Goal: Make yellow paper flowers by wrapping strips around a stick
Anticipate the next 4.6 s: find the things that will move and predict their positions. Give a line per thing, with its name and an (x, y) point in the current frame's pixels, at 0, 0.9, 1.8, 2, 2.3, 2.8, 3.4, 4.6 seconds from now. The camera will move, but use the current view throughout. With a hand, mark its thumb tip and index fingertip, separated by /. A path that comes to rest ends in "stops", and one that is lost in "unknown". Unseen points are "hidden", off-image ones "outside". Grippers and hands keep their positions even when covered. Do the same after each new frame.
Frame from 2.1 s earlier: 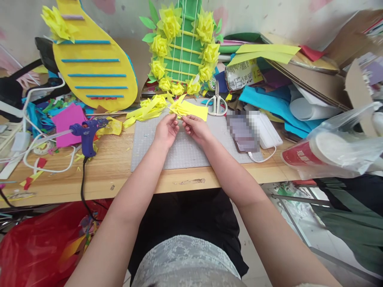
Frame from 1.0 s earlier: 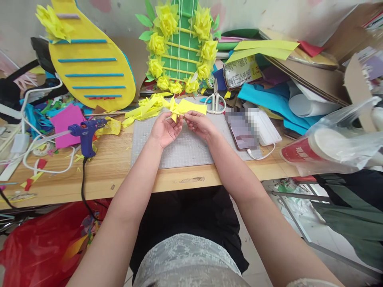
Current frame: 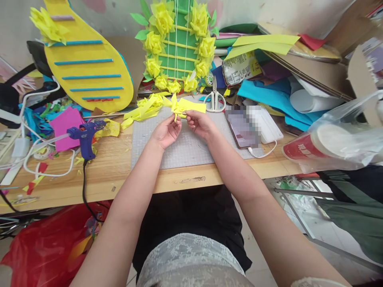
right hand: (184, 112)/(185, 114) (178, 109)/(182, 120) (180, 110)/(181, 120) (181, 108)/(181, 120) (182, 104)/(181, 120) (179, 107)/(182, 117) (182, 108)/(185, 114) (178, 113)/(180, 118)

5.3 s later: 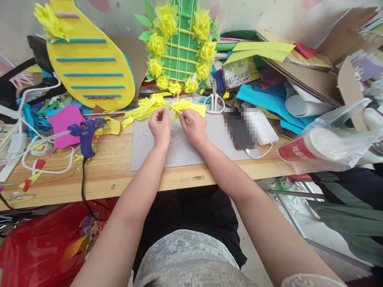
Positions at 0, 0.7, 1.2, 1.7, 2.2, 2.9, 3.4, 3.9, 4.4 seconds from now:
left hand: (167, 108)/(168, 112) (173, 108)/(172, 114) (173, 110)/(173, 113) (176, 111)/(175, 115) (174, 112)/(175, 114) (175, 110)/(175, 115) (176, 111)/(175, 113) (172, 110)/(174, 114) (177, 115)/(176, 114)

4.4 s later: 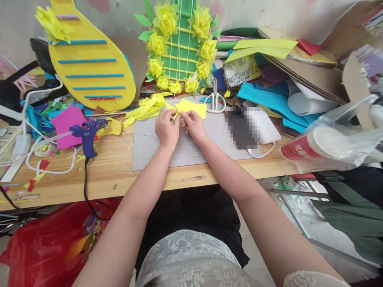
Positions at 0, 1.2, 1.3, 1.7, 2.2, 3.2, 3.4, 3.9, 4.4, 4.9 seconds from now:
thin wooden stick: (172, 106) (172, 109) (172, 109) (174, 115) (188, 109) (189, 111) (188, 111) (186, 113) (190, 109) (191, 109)
left hand: (178, 115)/(177, 114) (174, 116)/(175, 116) (174, 116)/(175, 116) (167, 114)/(169, 114) (170, 115)/(174, 112) (182, 124)/(182, 114) (178, 120)/(181, 116) (178, 116)/(177, 119) (179, 117)/(180, 117) (177, 119)/(180, 116)
right hand: (180, 108)/(184, 117) (178, 117)/(178, 118) (178, 118)/(178, 118) (178, 124)/(179, 124) (185, 117)/(187, 116) (184, 118)/(189, 121) (185, 119)/(189, 121) (182, 121)/(187, 123) (187, 118)/(191, 120) (187, 118)/(191, 118)

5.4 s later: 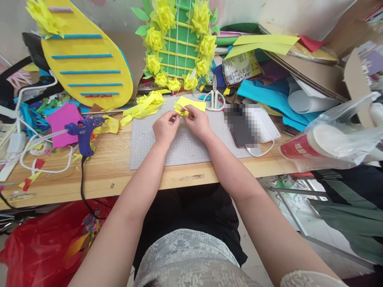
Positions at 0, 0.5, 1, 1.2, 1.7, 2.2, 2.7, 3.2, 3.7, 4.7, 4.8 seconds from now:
thin wooden stick: (185, 108) (183, 108) (189, 107) (194, 104) (193, 106) (185, 110) (185, 109) (186, 109) (190, 105) (190, 102) (190, 101)
right hand: (185, 117)/(181, 112) (183, 116)/(183, 111) (184, 114)/(185, 114) (185, 112)/(186, 112) (184, 113)/(185, 113) (180, 116)/(182, 117) (183, 116)/(183, 116) (183, 116)/(183, 115) (185, 113)/(187, 110) (183, 112)/(188, 102) (183, 111)/(187, 101)

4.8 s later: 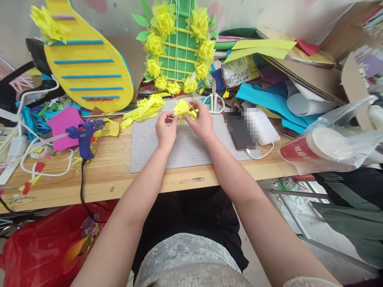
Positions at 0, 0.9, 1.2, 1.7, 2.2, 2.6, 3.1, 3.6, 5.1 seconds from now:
thin wooden stick: (190, 104) (202, 100) (207, 98) (196, 107) (198, 104) (197, 105) (195, 112) (193, 104) (175, 112)
left hand: (178, 115)/(175, 116) (174, 112)/(173, 114) (183, 119)/(182, 118) (188, 122)/(185, 123) (187, 125)/(185, 125) (188, 125)/(187, 125) (188, 118)/(183, 120) (179, 117)/(176, 117) (174, 110)/(171, 107)

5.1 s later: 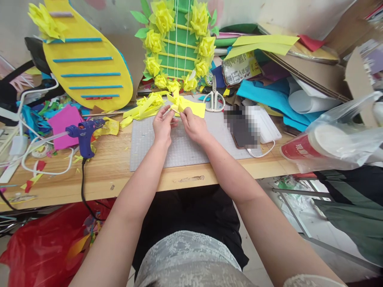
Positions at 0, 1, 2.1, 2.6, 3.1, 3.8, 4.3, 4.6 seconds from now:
thin wooden stick: (175, 111) (174, 110) hidden hidden (170, 103) (169, 109) stops
left hand: (174, 108)/(171, 105) (171, 108)/(167, 105) (174, 114)/(175, 112) (177, 114)/(175, 114) (172, 111)/(164, 115) (167, 108)/(162, 110) stops
right hand: (179, 114)/(181, 118) (179, 115)/(180, 115) (180, 116)/(184, 106) (182, 110)/(187, 105) (182, 116)/(184, 112) (174, 121)/(179, 124) (175, 121)/(175, 127) (172, 120)/(179, 123)

